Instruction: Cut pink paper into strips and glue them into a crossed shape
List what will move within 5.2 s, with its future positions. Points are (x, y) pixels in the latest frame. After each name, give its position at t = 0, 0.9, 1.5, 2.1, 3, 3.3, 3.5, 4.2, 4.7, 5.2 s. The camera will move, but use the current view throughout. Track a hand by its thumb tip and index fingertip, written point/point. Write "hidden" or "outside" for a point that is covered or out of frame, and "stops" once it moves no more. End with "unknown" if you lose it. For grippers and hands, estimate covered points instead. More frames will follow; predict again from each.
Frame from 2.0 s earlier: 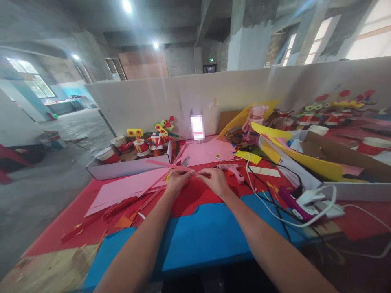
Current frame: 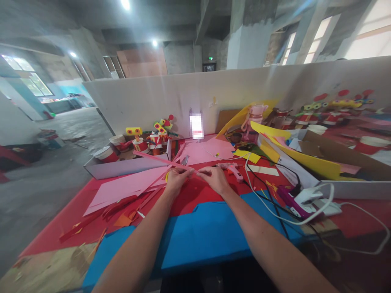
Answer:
long pink paper strip: (171, 164) (169, 164) (169, 163) (166, 164) (168, 163) (171, 163) (171, 162) (186, 164) (208, 141) (204, 164)
right hand: (197, 173)/(196, 173) (196, 173)/(196, 172) (199, 171)/(198, 175) (198, 172)/(198, 174) (200, 171)/(200, 174) (198, 172)/(198, 176) (203, 172)/(201, 177) (213, 166)/(214, 171) (189, 164)/(188, 167) (194, 159)/(193, 174)

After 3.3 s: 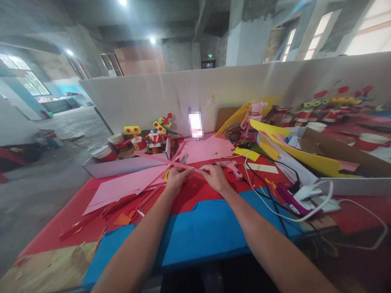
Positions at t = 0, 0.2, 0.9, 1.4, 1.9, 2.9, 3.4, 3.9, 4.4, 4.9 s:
long pink paper strip: (170, 162) (170, 161) (185, 163) (207, 139) (203, 163) (186, 158) (198, 156) (208, 190) (192, 206) (196, 208)
left hand: (194, 168)/(192, 172) (187, 164)/(185, 168) (160, 157)/(157, 161) (186, 164)/(182, 167) (187, 163)/(186, 169) (171, 157)/(170, 170) (193, 158)/(190, 168) (191, 157)/(191, 162) (203, 173)/(199, 182) (196, 167)/(194, 173)
right hand: (197, 171)/(197, 175) (202, 170)/(200, 175) (212, 164)/(213, 169) (188, 162)/(187, 166) (193, 157)/(192, 172) (218, 144)/(216, 156) (205, 148)/(200, 153) (193, 166)/(193, 183) (196, 163)/(197, 171) (197, 164)/(197, 168)

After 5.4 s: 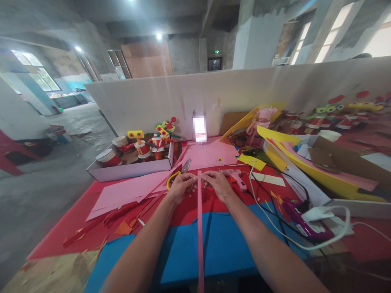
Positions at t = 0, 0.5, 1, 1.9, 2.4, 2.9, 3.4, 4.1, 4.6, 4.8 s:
long pink paper strip: (200, 224) (200, 224) (202, 225) (203, 225) (206, 226) (204, 227) (199, 228) (212, 231) (202, 229) (202, 229)
right hand: (200, 175)/(200, 179) (200, 176)/(199, 179) (199, 176)/(198, 179) (200, 178)/(201, 179) (200, 177)/(201, 180) (200, 177)/(201, 180) (197, 182)/(198, 185) (195, 186)/(195, 185) (199, 177)/(199, 180) (200, 178)/(200, 179)

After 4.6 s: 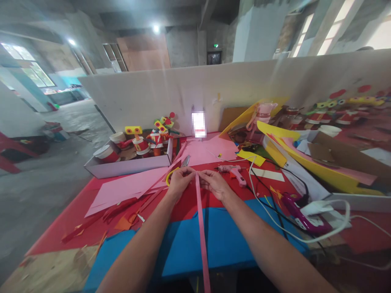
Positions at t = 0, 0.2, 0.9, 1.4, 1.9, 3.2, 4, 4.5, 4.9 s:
long pink paper strip: (201, 224) (202, 224) (205, 225) (208, 222) (206, 223) (191, 176) (167, 164) (195, 201) (195, 201)
left hand: (197, 172)/(196, 175) (199, 173)/(195, 175) (199, 174)/(195, 176) (199, 173)/(197, 175) (196, 169)/(193, 173) (196, 174)/(193, 178) (171, 161)/(171, 166) (208, 189)/(200, 199) (206, 197)/(199, 206)
right hand: (198, 173)/(198, 176) (199, 174)/(199, 175) (197, 174)/(198, 176) (196, 174)/(199, 177) (191, 181)/(194, 185) (188, 184)/(192, 188) (188, 203)/(192, 205) (206, 164)/(205, 169) (216, 157)/(216, 165)

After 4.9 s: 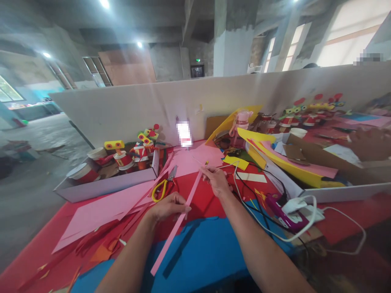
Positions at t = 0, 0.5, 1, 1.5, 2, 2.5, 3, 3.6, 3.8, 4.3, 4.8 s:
long pink paper strip: (181, 216) (184, 217) (200, 220) (205, 221) (203, 224) (201, 222) (201, 222) (200, 227) (199, 228) (211, 219) (213, 222)
long pink paper strip: hidden (148, 191) (156, 181) (179, 187) (194, 218) (189, 217) (189, 218) (189, 227) (188, 229) (188, 224) (168, 228)
bunch of pink paper strips: (150, 187) (150, 187) (150, 187) (150, 187) (156, 184) (118, 197) (118, 201) stops
left hand: (192, 210)/(187, 220) (193, 199)/(191, 213) (155, 184)/(155, 186) (183, 186)/(183, 196) (157, 182)/(155, 184) (110, 197)/(110, 199) (160, 201)/(166, 200) (187, 179)/(185, 186) (187, 182)/(185, 189) (183, 181)/(180, 182) (186, 181)/(184, 188)
right hand: (200, 167)/(202, 174) (193, 172)/(190, 179) (187, 181)/(186, 185) (189, 175)/(188, 180) (188, 179)/(187, 186) (186, 180)/(185, 189) (187, 182)/(185, 191) (180, 187)/(178, 198) (178, 189)/(179, 200) (188, 178)/(190, 182) (187, 180)/(188, 184)

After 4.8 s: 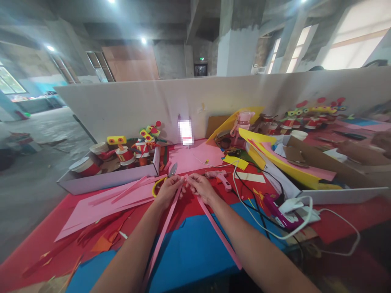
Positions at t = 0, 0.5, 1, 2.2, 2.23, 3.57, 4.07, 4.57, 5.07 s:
long pink paper strip: (211, 218) (210, 218) (213, 220) (215, 221) (215, 221) (217, 220) (230, 224) (218, 230) (218, 230)
long pink paper strip: (167, 221) (168, 225) (166, 226) (168, 230) (168, 230) (165, 226) stops
pink hot glue gun: (220, 176) (220, 176) (220, 176) (220, 176) (220, 176) (220, 176) (220, 176) (216, 171) (212, 165)
right hand: (187, 177)/(188, 181) (187, 177)/(188, 180) (186, 179)/(188, 181) (187, 181)/(189, 182) (187, 181)/(189, 182) (191, 177)/(195, 177) (209, 170)/(206, 180) unknown

